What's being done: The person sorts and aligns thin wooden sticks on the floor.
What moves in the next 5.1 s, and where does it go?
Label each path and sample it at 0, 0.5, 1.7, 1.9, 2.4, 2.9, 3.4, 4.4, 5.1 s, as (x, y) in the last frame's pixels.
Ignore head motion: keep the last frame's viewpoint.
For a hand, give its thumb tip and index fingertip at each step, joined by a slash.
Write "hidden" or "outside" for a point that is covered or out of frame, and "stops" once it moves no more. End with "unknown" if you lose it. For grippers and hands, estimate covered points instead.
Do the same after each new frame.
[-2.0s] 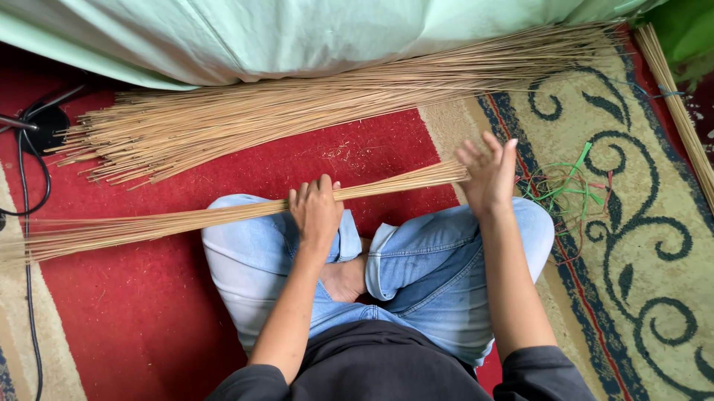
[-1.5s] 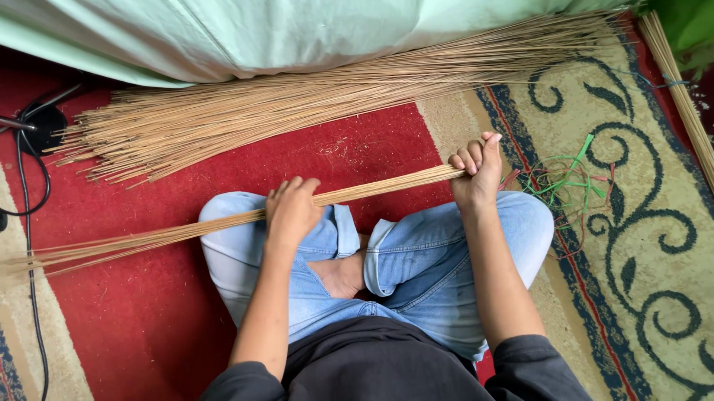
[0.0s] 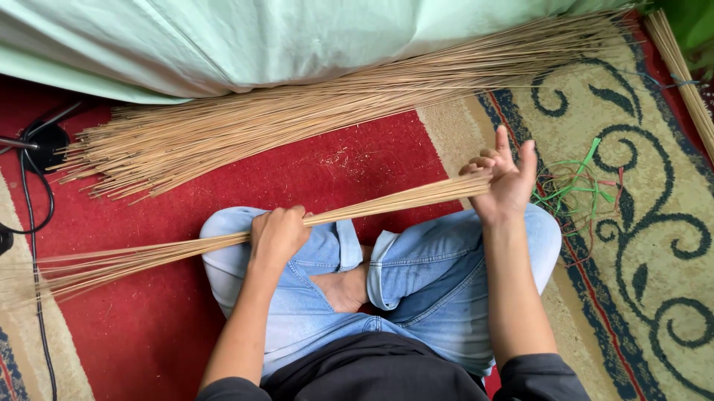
small bundle of thin wooden sticks: (262, 233) (244, 221) (272, 202) (260, 199) stops
single thin wooden stick: hidden hidden hidden hidden (296, 158) (298, 157) (298, 181) (479, 114) (542, 126)
left hand: (308, 217)/(299, 224) (305, 199)/(295, 205) (335, 199)/(319, 180) (311, 153)/(300, 132) (302, 155)/(298, 149) (307, 158)/(308, 155) (292, 185)/(284, 179) (270, 182)/(263, 190) (319, 198)/(313, 185)
right hand: (532, 142)/(501, 130) (428, 160)/(431, 156) (422, 186)/(421, 168) (419, 189)/(419, 166) (399, 178)/(404, 160) (398, 152)/(398, 115) (408, 163)/(408, 158) (469, 145)/(464, 147) (412, 153)/(399, 155)

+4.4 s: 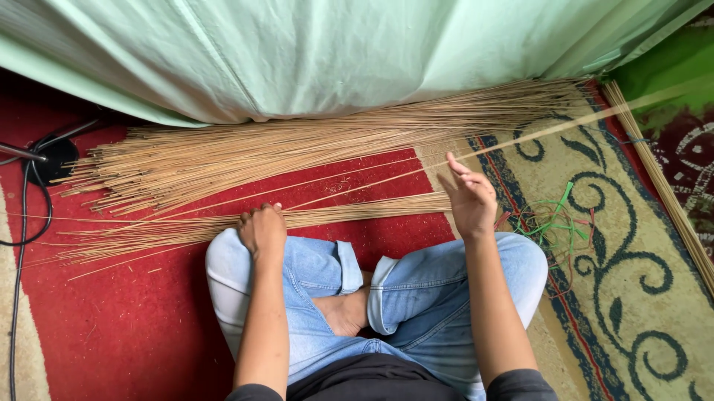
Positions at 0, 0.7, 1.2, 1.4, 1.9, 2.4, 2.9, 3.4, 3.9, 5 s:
single thin wooden stick: (474, 154) (527, 167) (537, 154) (559, 166) (246, 191) (277, 219) (294, 226) (309, 225) (290, 218) (283, 205)
left hand: (277, 206)/(268, 214) (322, 223)/(316, 211) (330, 221)/(327, 225) (338, 235)/(334, 214) (307, 222)/(289, 212) (319, 226)/(311, 232) (301, 226)/(295, 234) (318, 227)/(313, 234) (302, 218)/(297, 225) (290, 205)/(280, 214)
right hand: (467, 179)/(463, 180) (414, 184)/(403, 186) (398, 197)/(388, 184) (372, 216)/(363, 220) (402, 202)/(406, 201) (405, 215)/(407, 212) (436, 206)/(438, 203) (402, 212)/(403, 211) (424, 197)/(426, 197) (426, 190)/(432, 192)

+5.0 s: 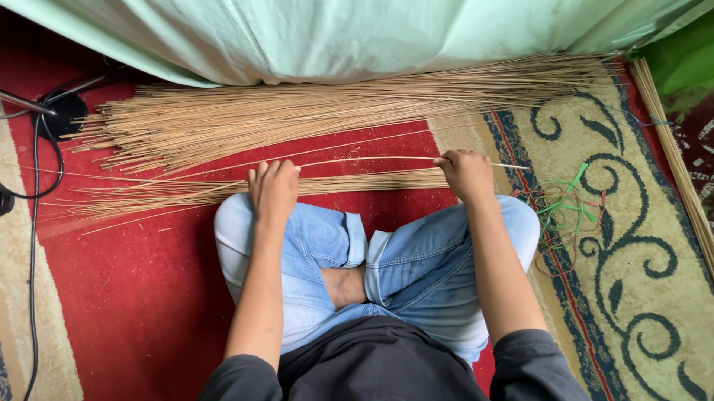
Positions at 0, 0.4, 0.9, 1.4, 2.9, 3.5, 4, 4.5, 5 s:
left hand: (299, 168)/(289, 177) (310, 170)/(298, 178) (316, 177)/(303, 182) (315, 174)/(304, 179) (302, 167)/(291, 176) stops
right hand: (437, 160)/(442, 163) (422, 166)/(424, 164) (427, 165)/(430, 162) (418, 172)/(421, 175) (432, 158)/(436, 157) (427, 159)/(429, 158) (434, 157)/(436, 158) (428, 161)/(430, 160) (425, 169)/(428, 168)

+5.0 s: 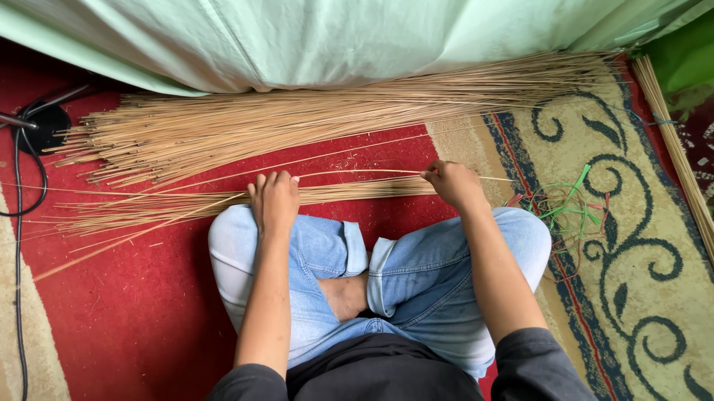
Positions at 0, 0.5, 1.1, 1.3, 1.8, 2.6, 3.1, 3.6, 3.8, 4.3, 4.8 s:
small bundle of thin wooden sticks: (272, 197) (272, 197) (272, 197) (272, 197) (272, 197) (272, 197) (277, 198) (275, 204) (271, 207) (271, 204) (249, 203)
single thin wooden stick: (284, 180) (277, 181) (271, 186) (275, 183) (279, 184) (282, 187) hidden hidden hidden hidden hidden
left hand: (297, 178)/(288, 183) (303, 180)/(291, 184) (305, 181)/(295, 188) (303, 177)/(293, 184) (306, 179)/(293, 187) (315, 183)/(311, 184) (316, 189)/(312, 178) (318, 202)/(317, 191) (318, 194)/(319, 193) (317, 198)/(318, 195) (282, 191)/(269, 201)
right hand: (424, 176)/(428, 175) (430, 175)/(426, 171) (424, 175)/(425, 175) (431, 165)/(432, 163) (421, 169)/(419, 166) (427, 171)/(425, 167) (426, 184)/(426, 169) (425, 192)/(425, 185) (424, 185)/(424, 186) (428, 192)/(428, 182) (500, 145)/(470, 136)

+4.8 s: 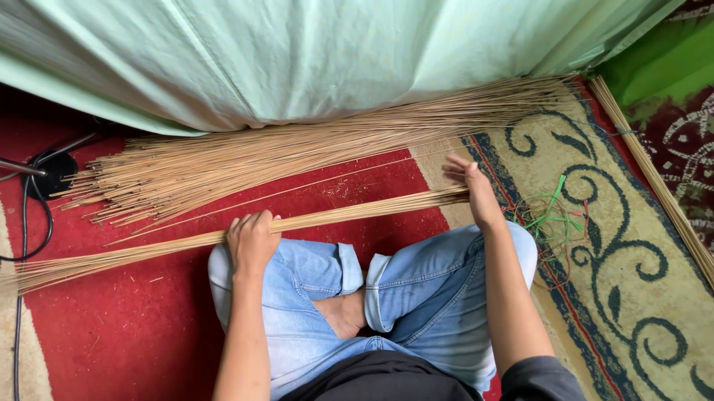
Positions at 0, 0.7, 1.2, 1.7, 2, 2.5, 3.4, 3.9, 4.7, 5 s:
small bundle of thin wooden sticks: (248, 233) (260, 230) (257, 232) (263, 227) (261, 231) (257, 230) (248, 242) (259, 243) (253, 231) (257, 228)
left hand: (279, 218)/(267, 229) (291, 223)/(282, 224) (288, 227)/(285, 213) (288, 214)/(278, 219) (291, 220)/(280, 222) (291, 221)/(279, 223) (305, 231)/(294, 233) (295, 229)/(281, 239) (303, 210)/(294, 216) (309, 218)/(305, 219)
right hand: (473, 161)/(448, 155) (506, 157)/(482, 147) (482, 152)/(472, 150) (498, 149)/(462, 141) (507, 150)/(480, 138) (516, 149)/(479, 136) (473, 157)/(462, 158) (506, 155)/(475, 148) (384, 207)/(388, 177) (406, 207)/(403, 196)

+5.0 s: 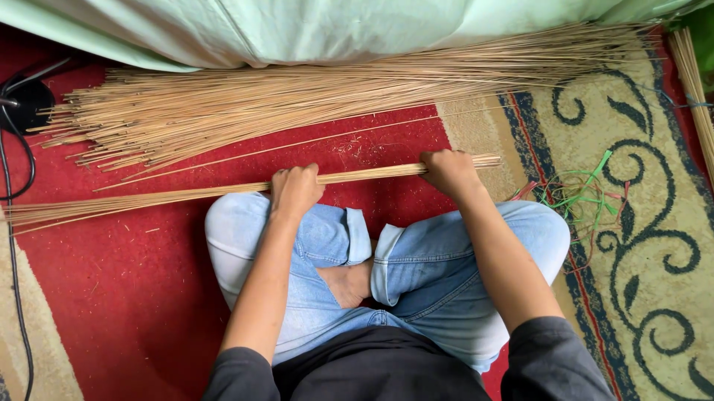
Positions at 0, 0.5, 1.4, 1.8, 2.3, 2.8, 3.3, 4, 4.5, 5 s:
small bundle of thin wooden sticks: (259, 187) (273, 182) (262, 187) stops
single thin wooden stick: (300, 143) (300, 143) (308, 147) (394, 152) (518, 140) (596, 144) (581, 155) outside (288, 200) (275, 197)
left hand: (316, 179)/(311, 180) (329, 179)/(327, 176) (285, 149)/(284, 144) (338, 155)/(342, 152) (287, 176)/(286, 177) (293, 182)/(290, 179) (307, 192)/(290, 169) (318, 199)/(310, 188) (306, 191)/(296, 195) (287, 187)/(280, 192)
right hand: (425, 174)/(423, 161) (416, 178)/(421, 166) (427, 178)/(428, 162) (405, 155)/(409, 156) (474, 132)/(462, 130) (456, 150)/(444, 154) (459, 148)/(449, 154) (414, 171)/(403, 169) (430, 173)/(431, 165) (427, 171)/(439, 169)

